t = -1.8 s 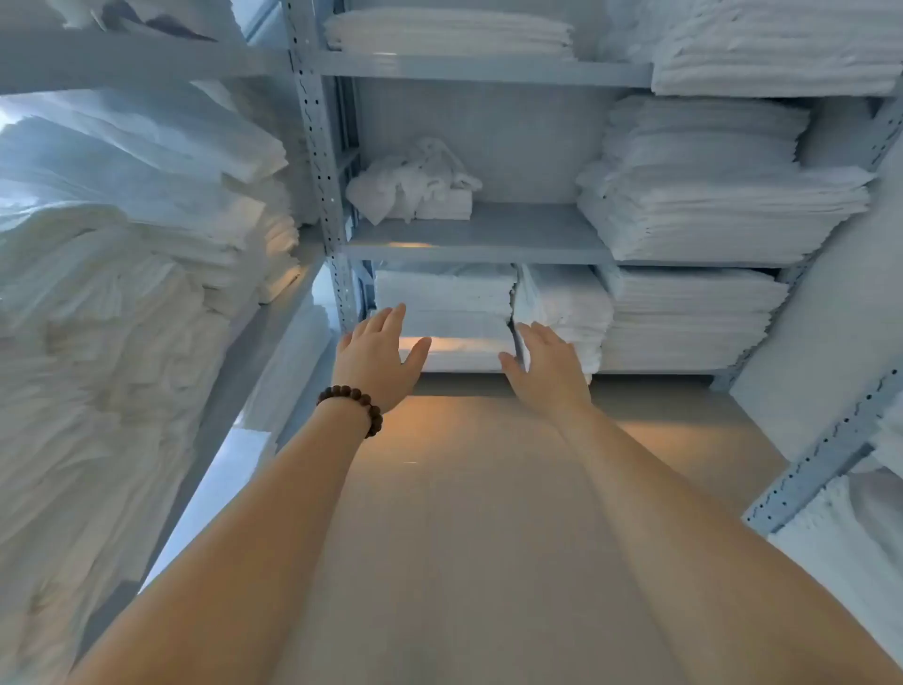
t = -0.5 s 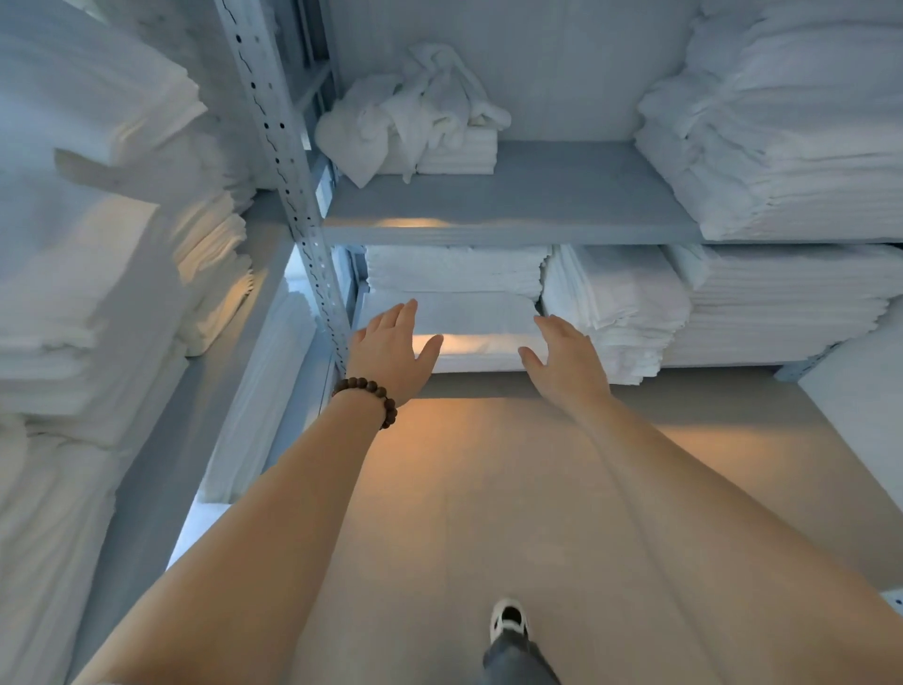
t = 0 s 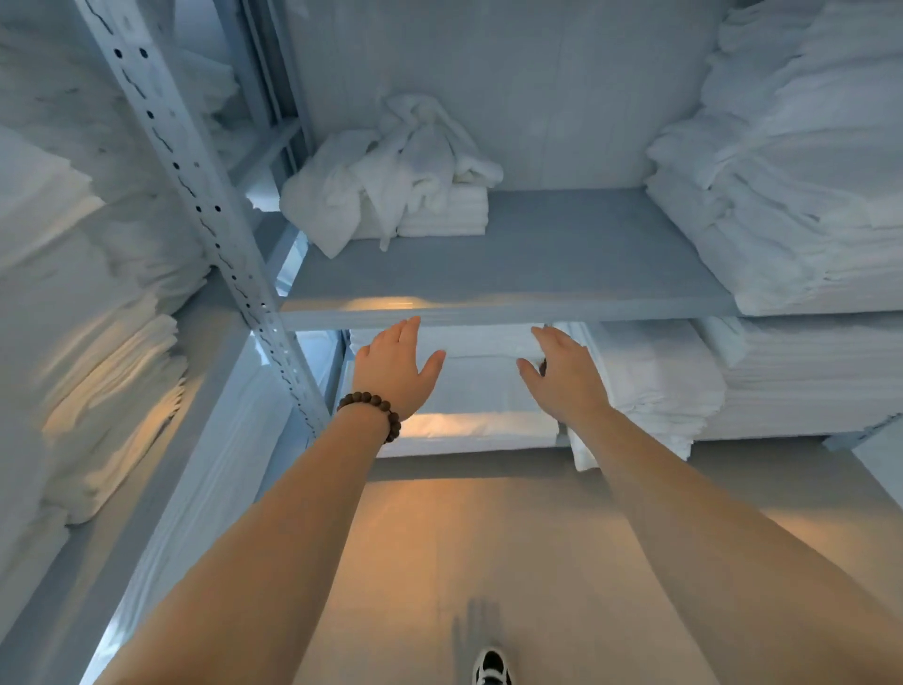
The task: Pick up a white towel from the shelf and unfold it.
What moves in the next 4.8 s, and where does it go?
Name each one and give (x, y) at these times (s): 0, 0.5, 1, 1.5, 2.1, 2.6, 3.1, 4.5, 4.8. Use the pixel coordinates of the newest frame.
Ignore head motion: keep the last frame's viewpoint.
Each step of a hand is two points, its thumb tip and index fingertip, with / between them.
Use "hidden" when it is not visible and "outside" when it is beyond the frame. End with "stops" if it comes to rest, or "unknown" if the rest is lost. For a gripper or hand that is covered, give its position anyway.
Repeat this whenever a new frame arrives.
white hand towel: (435, 155) (435, 155) (435, 155) (435, 155) (435, 155) (440, 152) (476, 156) (565, 208) (573, 218)
left hand: (439, 348)/(414, 314) (469, 260)/(447, 236) (459, 216)/(441, 197) (452, 180)/(436, 164) (428, 179)/(415, 161) (411, 160)/(415, 164) (468, 109)/(471, 112) (611, 203)/(604, 205) (593, 231)/(581, 225)
right hand: (521, 358)/(535, 328) (527, 272)/(535, 250) (500, 225)/(508, 208) (489, 191)/(497, 175) (453, 188)/(462, 172) (460, 174)/(459, 175) (524, 118)/(523, 122) (623, 203)/(616, 205) (631, 177)/(623, 175)

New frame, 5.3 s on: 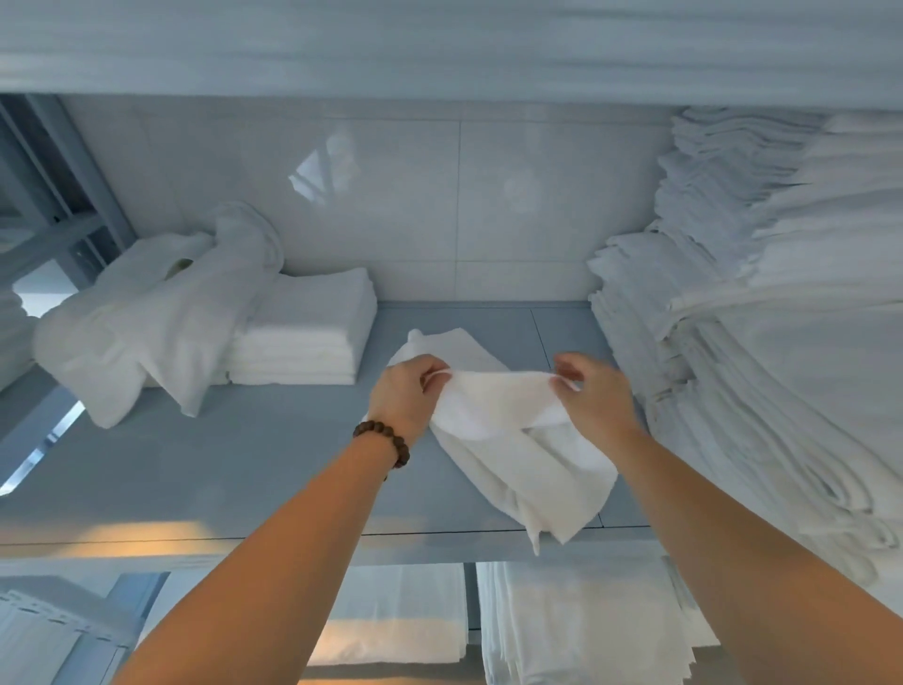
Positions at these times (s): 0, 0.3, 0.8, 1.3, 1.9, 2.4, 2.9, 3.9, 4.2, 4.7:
white hand towel: (511, 431) (480, 439) (494, 423) (509, 410) (526, 432) (565, 636) hidden outside (515, 649) (498, 433)
left hand: (443, 373)/(446, 374) (472, 338)/(477, 342) (456, 326)/(431, 340) (467, 410)/(460, 409) (393, 405)/(393, 407) (259, 480)/(276, 495) unknown
right hand: (554, 378)/(555, 361) (483, 363)/(499, 369) (516, 335)/(525, 313) (533, 285)/(529, 283) (682, 347)/(686, 360) (822, 499)/(813, 489) unknown

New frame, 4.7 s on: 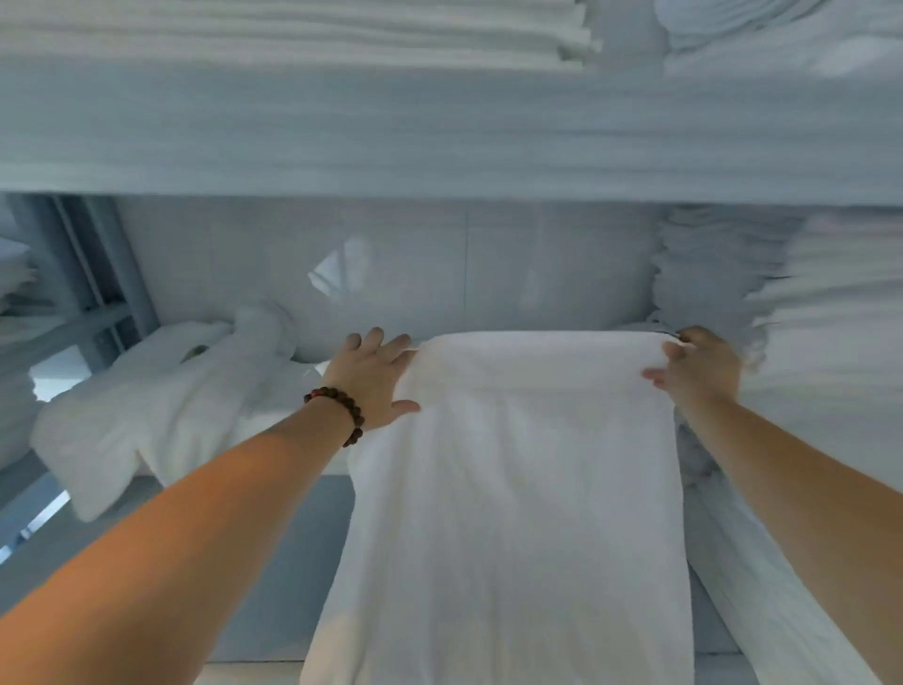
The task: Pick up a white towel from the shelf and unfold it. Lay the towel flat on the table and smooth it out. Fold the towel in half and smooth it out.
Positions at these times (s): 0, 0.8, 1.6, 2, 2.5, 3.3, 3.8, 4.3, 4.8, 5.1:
white hand towel: (511, 530) (508, 570) (498, 549) (477, 532) (501, 533) (497, 568) (498, 527) (496, 561) (505, 549) (505, 538)
left hand: (422, 398)/(411, 344) (480, 492)/(461, 446) (480, 487)/(464, 459) (455, 462)/(438, 437) (470, 470)/(453, 443) (472, 534)/(454, 492) (473, 479)/(453, 451) (496, 623)/(480, 567) (489, 553)/(472, 510) (488, 528)/(474, 491)
right hand: (659, 353)/(663, 340) (546, 481)/(560, 451) (524, 497)/(532, 469) (484, 497)/(482, 468) (536, 462)/(544, 437) (525, 539)/(536, 501) (523, 484)/(535, 456) (522, 622)/(524, 570) (513, 554)/(518, 516) (517, 574)/(526, 534)

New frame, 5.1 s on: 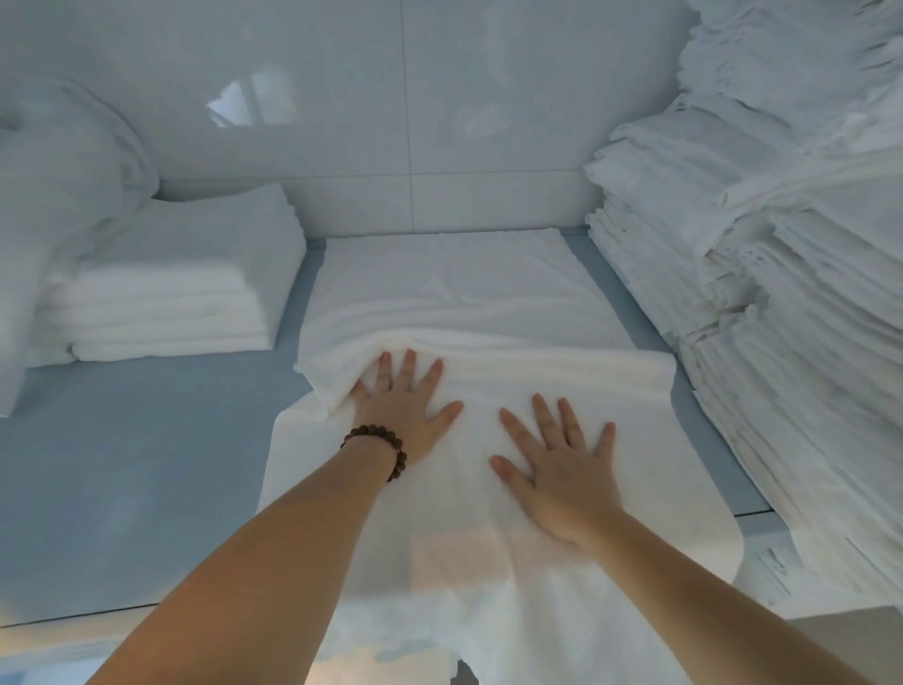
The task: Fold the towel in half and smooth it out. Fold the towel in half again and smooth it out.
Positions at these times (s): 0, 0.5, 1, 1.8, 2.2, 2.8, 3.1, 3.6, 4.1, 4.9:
white hand towel: (480, 410) (480, 409) (482, 398) (481, 387) (483, 393) (504, 404) (559, 457) hidden hidden (519, 441)
left hand: (456, 400)/(435, 356) (463, 510)/(432, 449) (454, 454)/(421, 398) (448, 390)/(429, 348) (458, 641)/(473, 536) (268, 652)/(356, 570) outside unknown
right hand: (498, 454)/(508, 402) (497, 414)/(505, 371) (509, 432)/(514, 387) (502, 434)/(507, 387) (594, 614)/(561, 507) (770, 575)/(719, 540) outside/(887, 560) unknown

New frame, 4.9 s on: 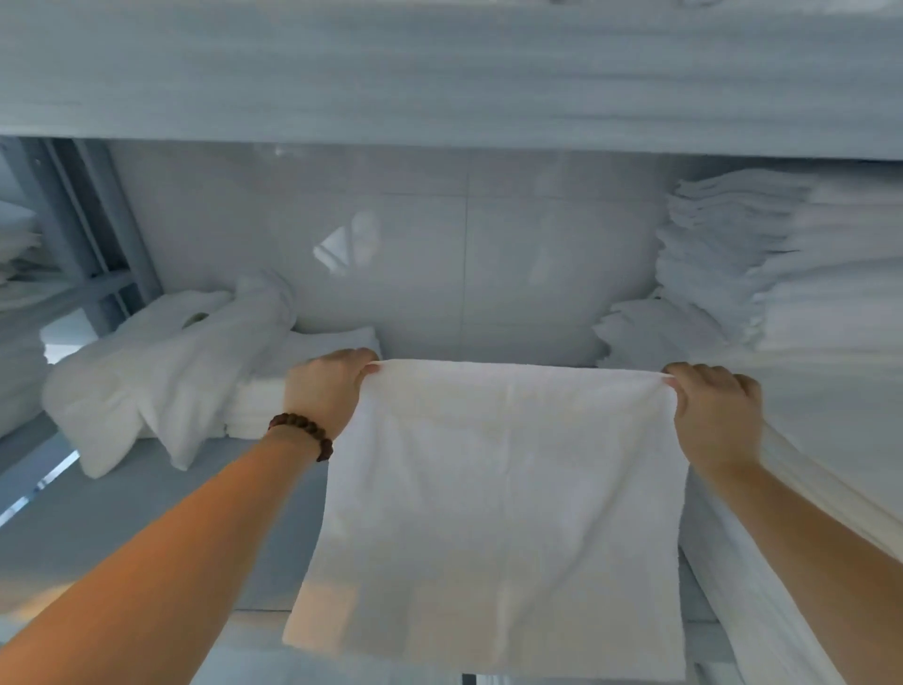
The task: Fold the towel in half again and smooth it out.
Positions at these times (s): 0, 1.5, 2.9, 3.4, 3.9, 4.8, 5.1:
white hand towel: (501, 516) (494, 463) (494, 469) (501, 478) (474, 502) (418, 604) (437, 573)
left hand: (369, 360)/(368, 364) (421, 392)/(422, 390) (396, 354)/(394, 359) (348, 366)/(340, 364) (250, 382)/(243, 382) (128, 427)/(145, 404) (162, 408)/(161, 426)
right hand: (686, 389)/(676, 381) (566, 401)/(570, 399) (621, 380)/(626, 382) (686, 394)/(689, 392) (754, 438)/(758, 447) (732, 505)/(742, 506) (746, 473)/(744, 474)

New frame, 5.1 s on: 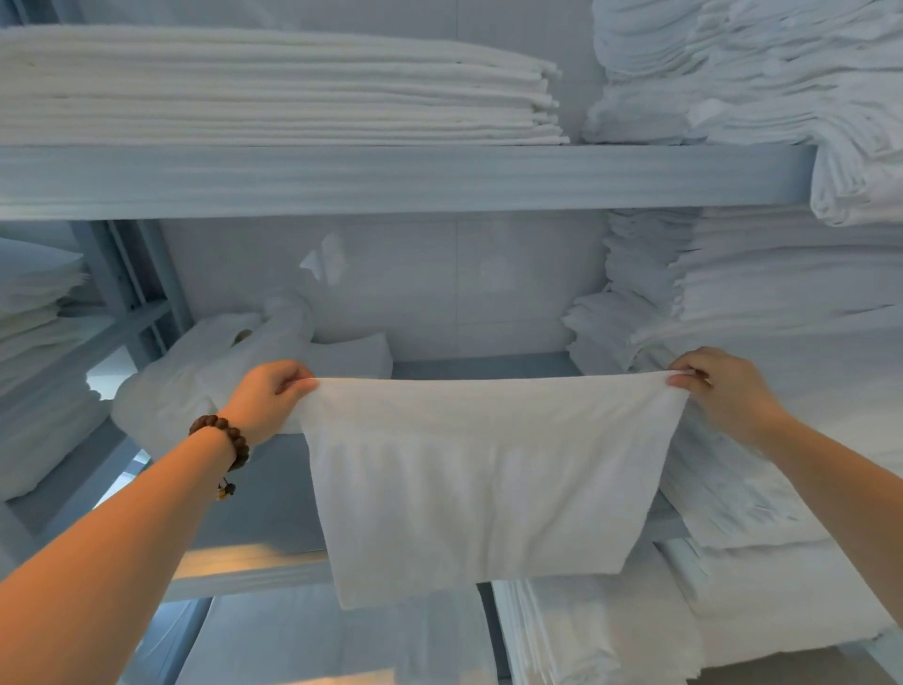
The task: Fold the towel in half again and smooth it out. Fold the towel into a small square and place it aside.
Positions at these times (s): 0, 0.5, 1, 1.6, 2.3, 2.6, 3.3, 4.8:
white hand towel: (491, 480) (499, 452) (499, 326) (493, 443) (498, 473) stops
left hand: (314, 378)/(312, 391) (371, 311)/(369, 320) (372, 248)/(380, 251) (384, 475)/(377, 480) (460, 468)/(452, 455) (481, 471)/(469, 448) (457, 443)/(436, 425) (461, 409)/(448, 393)
right hand: (673, 377)/(672, 379) (641, 308)/(641, 316) (632, 233)/(631, 234) (652, 475)/(652, 477) (540, 474)/(536, 463) (502, 469)/(500, 447) (552, 427)/(553, 411) (513, 404)/(516, 389)

